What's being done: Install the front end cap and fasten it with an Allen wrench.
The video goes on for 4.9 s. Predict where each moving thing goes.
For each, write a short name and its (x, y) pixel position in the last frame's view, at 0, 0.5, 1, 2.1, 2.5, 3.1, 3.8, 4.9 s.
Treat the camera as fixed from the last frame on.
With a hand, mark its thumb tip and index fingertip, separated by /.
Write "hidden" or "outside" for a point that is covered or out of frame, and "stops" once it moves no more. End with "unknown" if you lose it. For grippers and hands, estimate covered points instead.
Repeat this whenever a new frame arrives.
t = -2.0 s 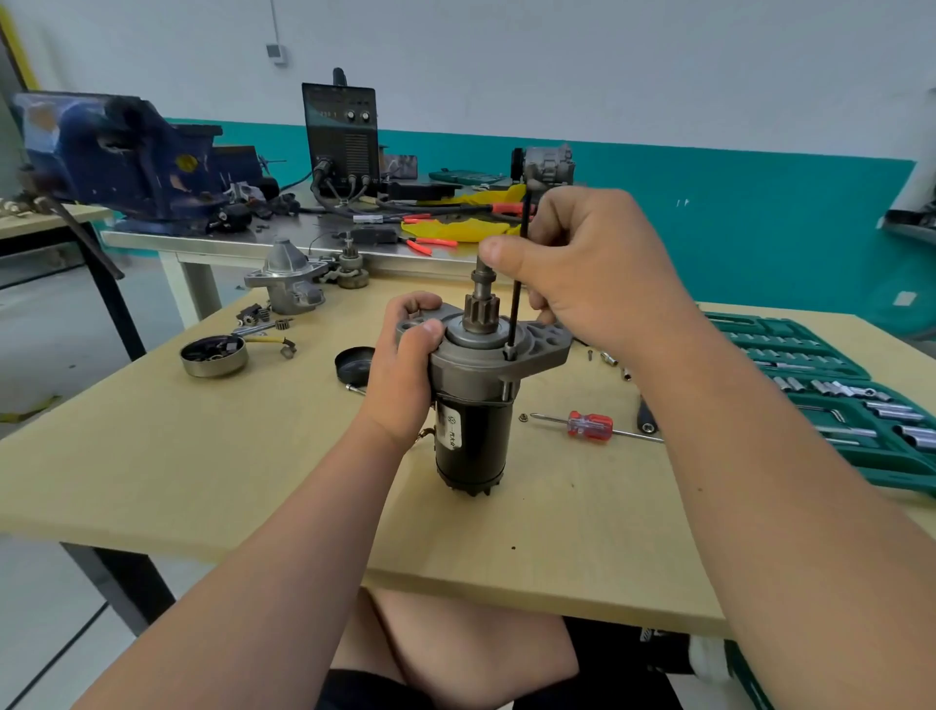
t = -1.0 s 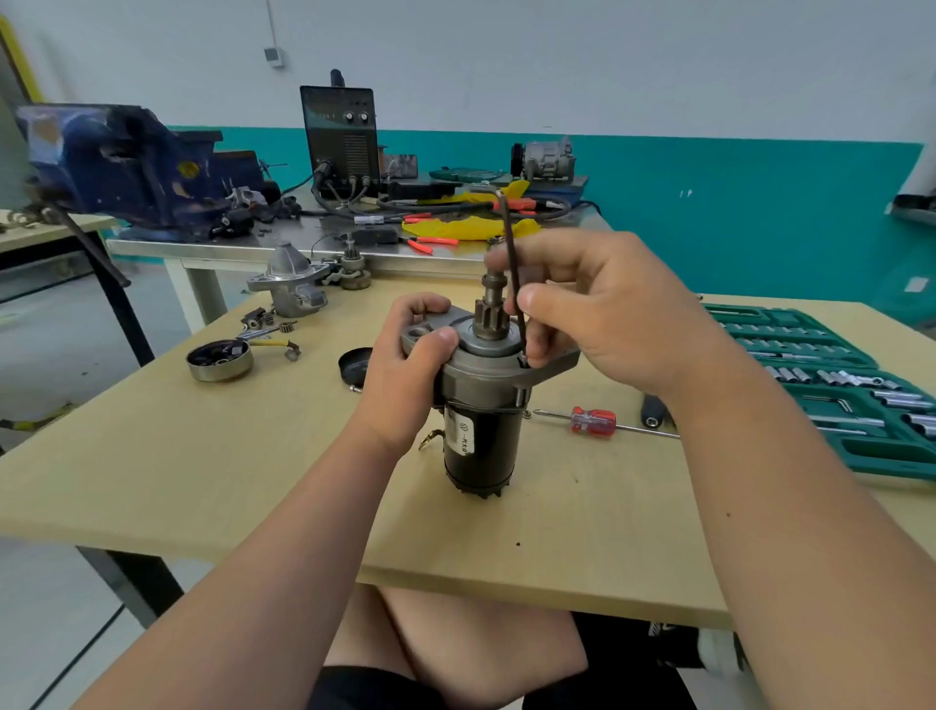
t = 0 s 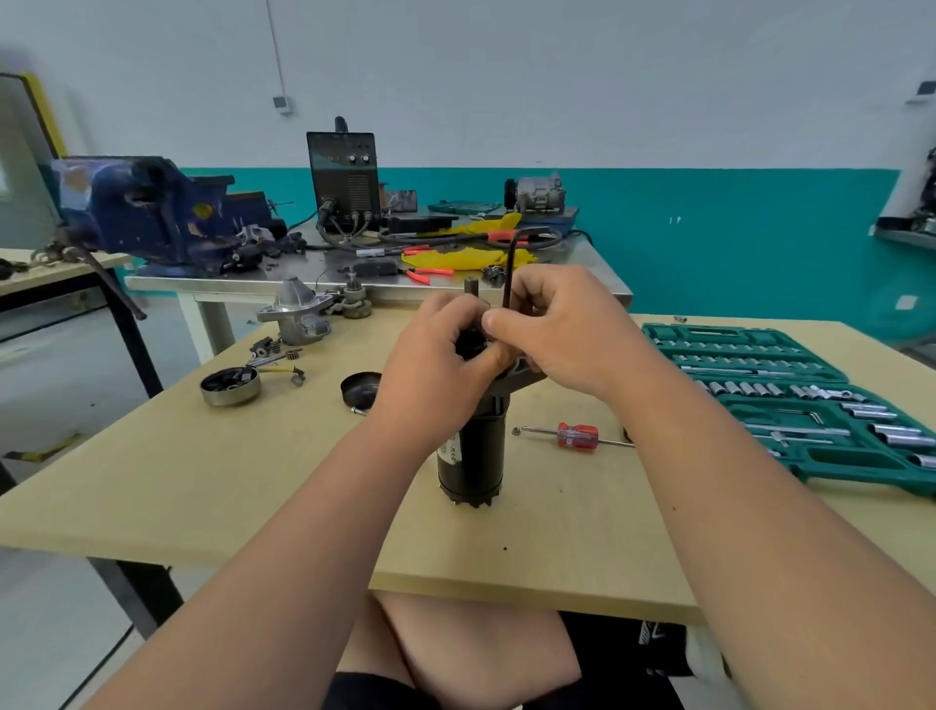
black starter motor with grey front cap: (474, 429) (476, 430) (479, 432) (479, 436) (481, 437) (479, 436) (483, 442) (485, 449)
black Allen wrench: (509, 285) (521, 292) (510, 290) (512, 290) (511, 294) (508, 300) (516, 307) (504, 311)
left hand: (511, 340)/(503, 330) (521, 348)/(515, 346) (512, 340)/(513, 350) (516, 344)/(516, 347) (518, 345)/(516, 344) (514, 345)/(503, 354) (521, 351)/(511, 347) (515, 352)/(513, 364)
right hand: (479, 311)/(500, 324) (497, 292)/(515, 307) (484, 294)/(503, 310) (483, 283)/(513, 306) (488, 279)/(515, 299) (477, 275)/(507, 303) (475, 303)/(513, 317) (495, 298)/(483, 309)

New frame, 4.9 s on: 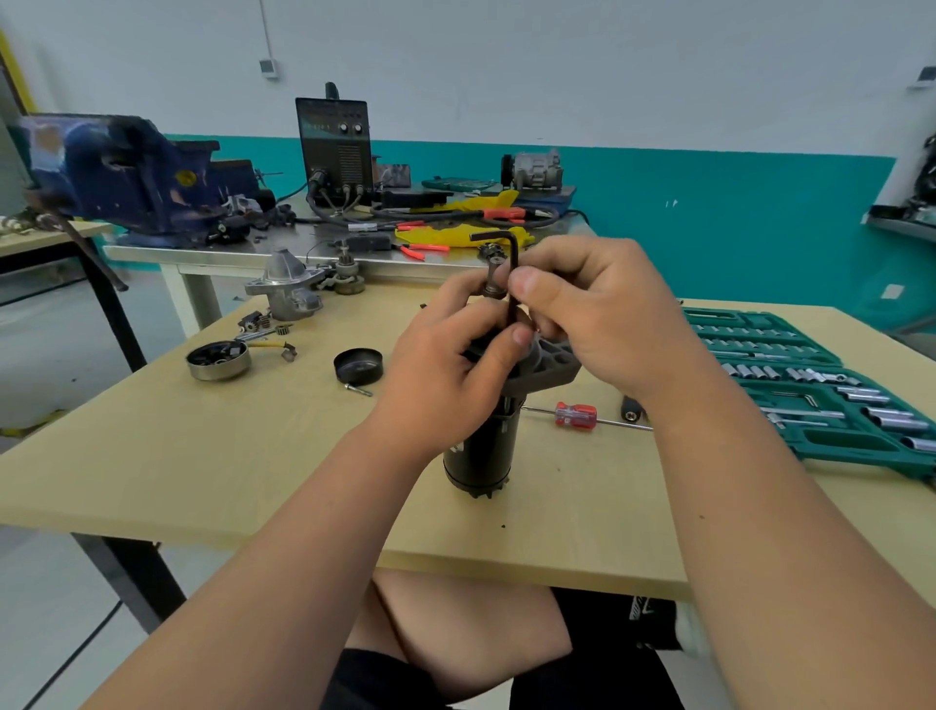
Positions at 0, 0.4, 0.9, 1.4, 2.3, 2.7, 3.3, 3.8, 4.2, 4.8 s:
black starter motor with grey front cap: (487, 426) (489, 423) (487, 444) (488, 448) (484, 437) (482, 442) (485, 450) (498, 459) (492, 414) (480, 415)
black Allen wrench: (513, 281) (520, 278) (578, 232) (535, 353) (516, 373) (512, 376) (520, 386) (545, 341) (566, 304) (519, 343)
left hand: (521, 326)/(518, 339) (521, 323)/(522, 335) (561, 374)/(518, 260) (563, 385)/(506, 236) (524, 411)/(511, 242) (532, 412)/(514, 240) (553, 411)/(521, 236) (545, 358)/(476, 249) (518, 402)/(519, 286) (505, 386)/(489, 324)
right hand: (504, 268)/(491, 277) (511, 259)/(500, 271) (588, 247)/(560, 234) (523, 344)/(505, 346) (530, 367)/(523, 374) (491, 366)/(494, 371) (520, 380)/(524, 377) (535, 327)/(561, 340) (558, 292)/(559, 314) (507, 333)/(489, 341)

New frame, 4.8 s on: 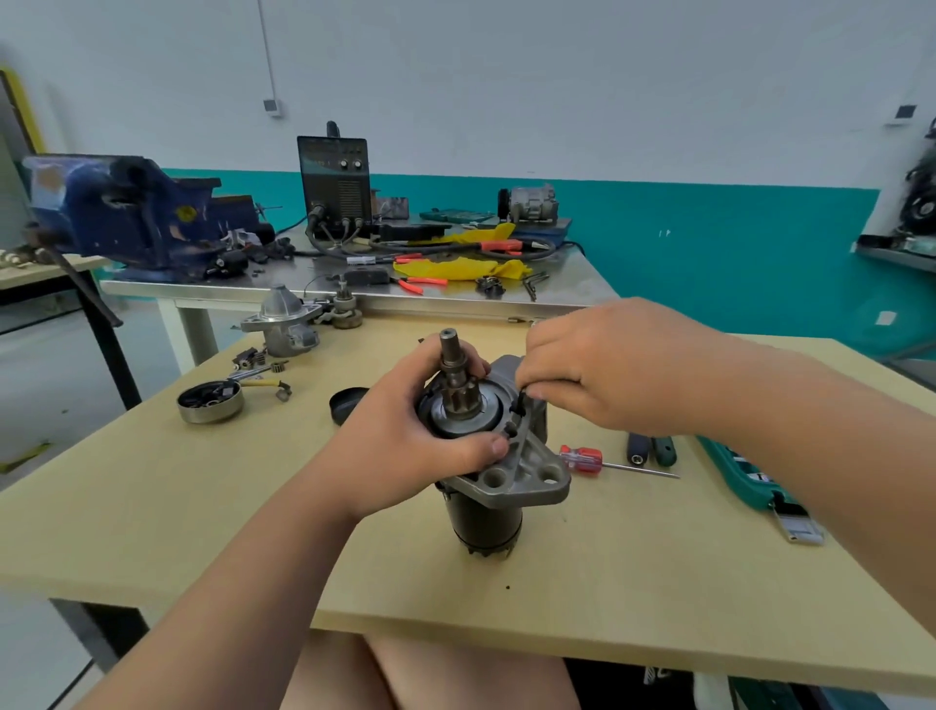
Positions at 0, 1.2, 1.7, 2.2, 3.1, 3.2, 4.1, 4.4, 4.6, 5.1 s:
black starter motor with grey front cap: (483, 476) (567, 427) (494, 514) (501, 516) (495, 484) (495, 483) (562, 436) (546, 469) (530, 477) (530, 482)
black Allen wrench: (522, 395) (596, 325) (585, 384) (579, 378) (571, 378) (574, 373) (640, 349) (653, 366) (629, 363) (621, 363)
small silver bolt: (350, 434) (350, 434) (350, 434) (350, 434) (386, 373) (390, 366) (533, 320) (536, 367) (524, 419) (524, 441)
left hand: (509, 444)/(491, 377) (555, 375)/(500, 352) (527, 424)/(513, 364) (523, 390)/(526, 374) (357, 409)/(354, 413) (384, 375)/(386, 381) (522, 343)/(539, 336) (524, 362)/(538, 364) (519, 410)/(538, 412) (525, 419)/(538, 428)
right hand: (510, 386)/(491, 391) (602, 307)/(591, 334) (580, 389)/(564, 392) (579, 385)/(559, 395) (577, 381)/(556, 396) (583, 372)/(558, 389) (625, 359)/(602, 369) (632, 373)/(612, 385) (610, 372)/(584, 382) (603, 372)/(580, 382)

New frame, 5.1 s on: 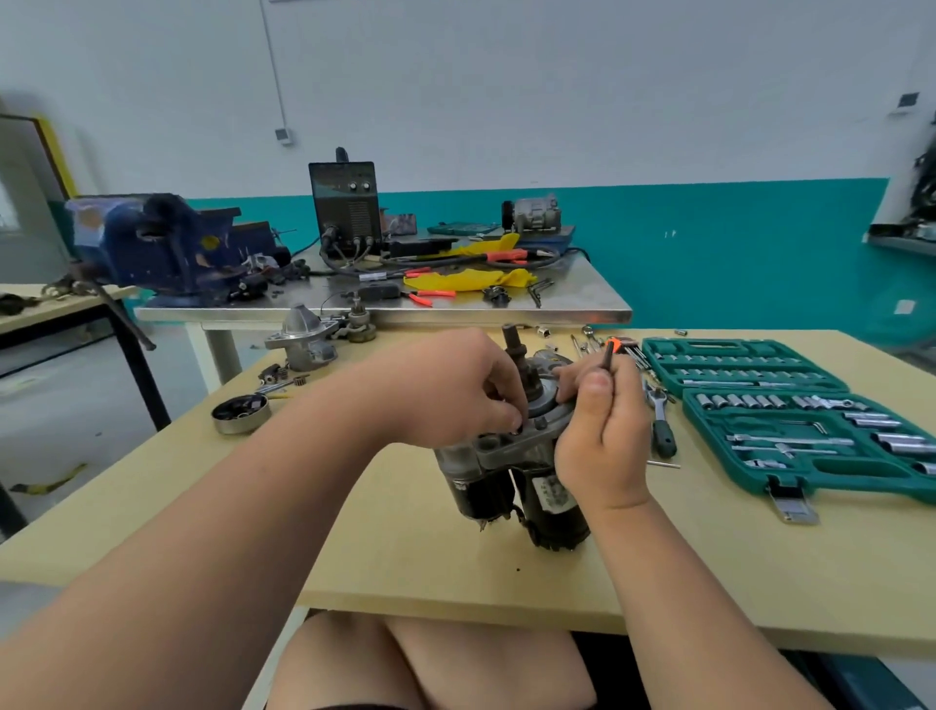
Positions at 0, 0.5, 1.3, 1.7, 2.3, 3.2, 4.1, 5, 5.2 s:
black starter motor with grey front cap: (531, 468) (573, 459) (597, 460) (603, 458) (604, 465) (627, 463) (638, 474) stops
black Allen wrench: (607, 359) (683, 363) (714, 367) (714, 357) (649, 347) (695, 340) (699, 316) (711, 325) (710, 323)
small silver bolt: (518, 426) (580, 403) (623, 415) hidden hidden hidden hidden hidden hidden
left hand: (523, 412)/(535, 420) (579, 400)/(580, 393) (628, 399)/(618, 409) (630, 450)/(591, 336) (618, 461)/(594, 376) (672, 462)/(623, 361) (708, 383)/(670, 386) (687, 373)/(685, 381) (703, 384)/(692, 388)
right hand: (592, 368)/(572, 378) (665, 370)/(646, 379) (697, 375)/(676, 384) (698, 366)/(679, 383) (662, 275)/(641, 302) (696, 300)/(676, 305) (665, 291)/(691, 333) (680, 323)/(673, 329) (672, 327)/(674, 339)

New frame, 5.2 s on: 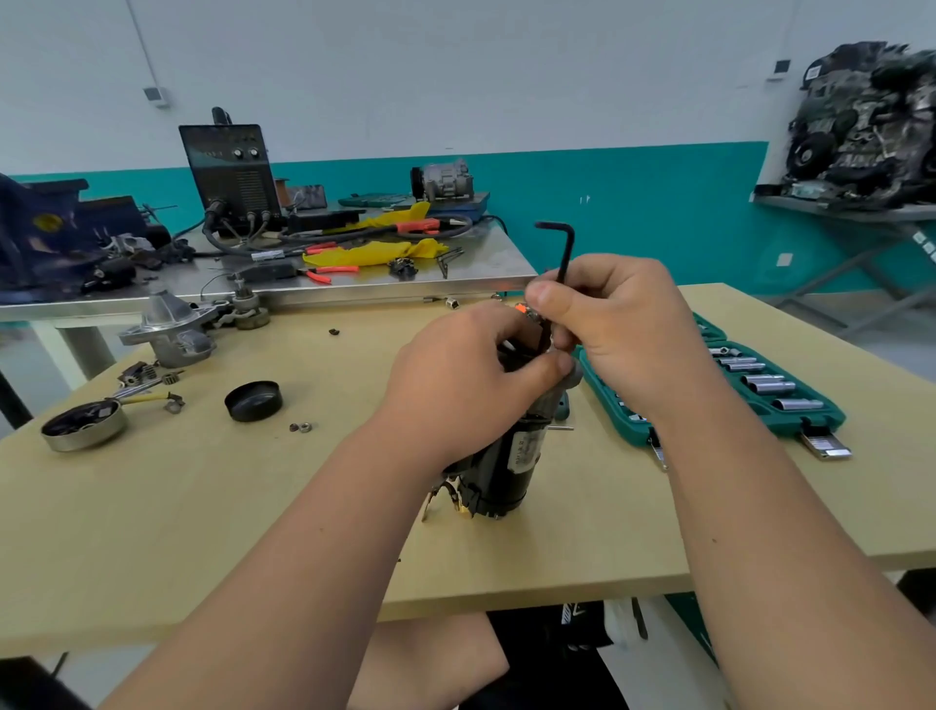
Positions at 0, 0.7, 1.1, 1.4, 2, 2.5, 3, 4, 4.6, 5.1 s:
black starter motor with grey front cap: (507, 442) (501, 436) (502, 434) (505, 435) (506, 434) (499, 431) (499, 432) (489, 450) (514, 468) (509, 431)
black Allen wrench: (559, 278) (562, 282) (549, 286) (552, 290) (558, 290) (564, 335) (522, 366) (501, 376) (526, 368) (515, 369)
left hand: (560, 345)/(552, 350) (535, 346)/(543, 353) (537, 348)/(542, 352) (541, 347)/(550, 352) (547, 345)/(544, 351) (481, 347)/(520, 321) (487, 350)/(521, 322) (520, 413)/(503, 342) (555, 385)/(501, 348) (529, 406)/(518, 343)
right hand: (523, 286)/(523, 299) (533, 290)/(525, 299) (529, 293)/(546, 308) (535, 293)/(534, 303) (539, 292)/(543, 312) (566, 347)/(554, 376) (530, 352)/(508, 362) (496, 347)/(504, 373) (534, 333)/(565, 355) (513, 356)/(515, 370)

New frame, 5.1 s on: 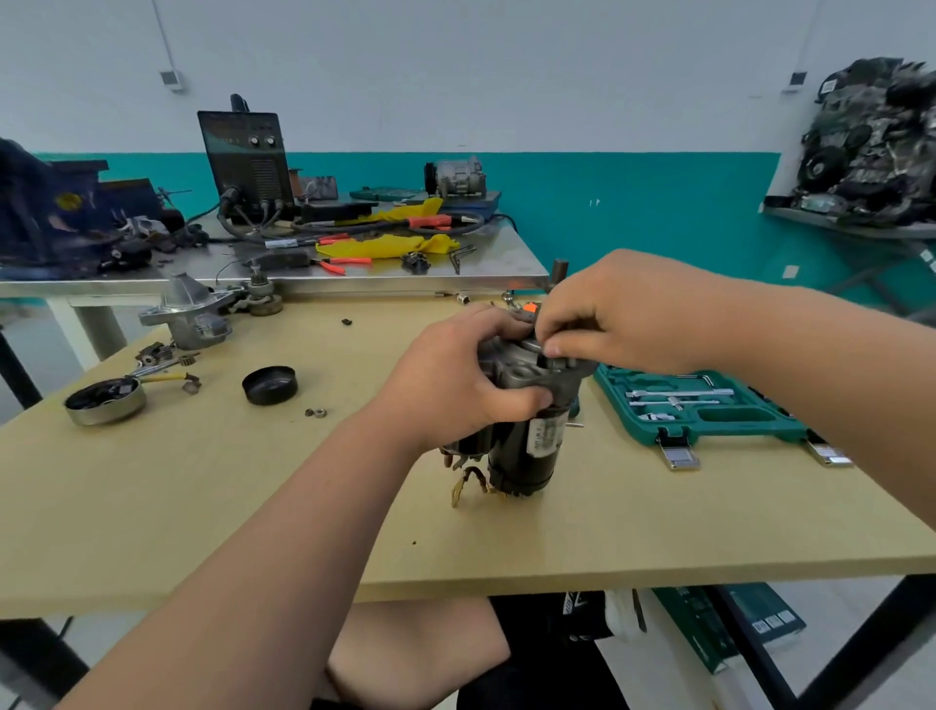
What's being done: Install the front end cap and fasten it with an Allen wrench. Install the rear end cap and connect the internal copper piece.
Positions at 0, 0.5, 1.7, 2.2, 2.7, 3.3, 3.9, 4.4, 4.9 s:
black starter motor with grey front cap: (528, 422) (530, 415) (526, 417) (529, 419) (418, 413) (447, 355) (455, 349) (445, 361) (456, 354)
black Allen wrench: (544, 359) (550, 356) (539, 356) (562, 306) hidden hidden (513, 416) stops
black round rear end cap: (269, 385) (269, 385) (269, 385) (269, 385) (269, 385) (269, 385) (283, 340) (385, 239) (360, 240)
left hand: (549, 398)/(539, 337) (549, 396)/(549, 341) (540, 394)/(539, 340) (543, 399)/(535, 336) (359, 370)/(359, 368) (354, 351)/(379, 392) (314, 350)/(271, 320) (390, 274)/(407, 203) (396, 240)/(394, 216)
right hand: (537, 349)/(538, 362) (542, 348)/(536, 363) (538, 342)/(522, 359) (567, 293)/(556, 301) (485, 462)/(466, 352) (442, 325)/(443, 300) (447, 332)/(437, 302) (430, 340)/(425, 306) (443, 303)/(446, 318)

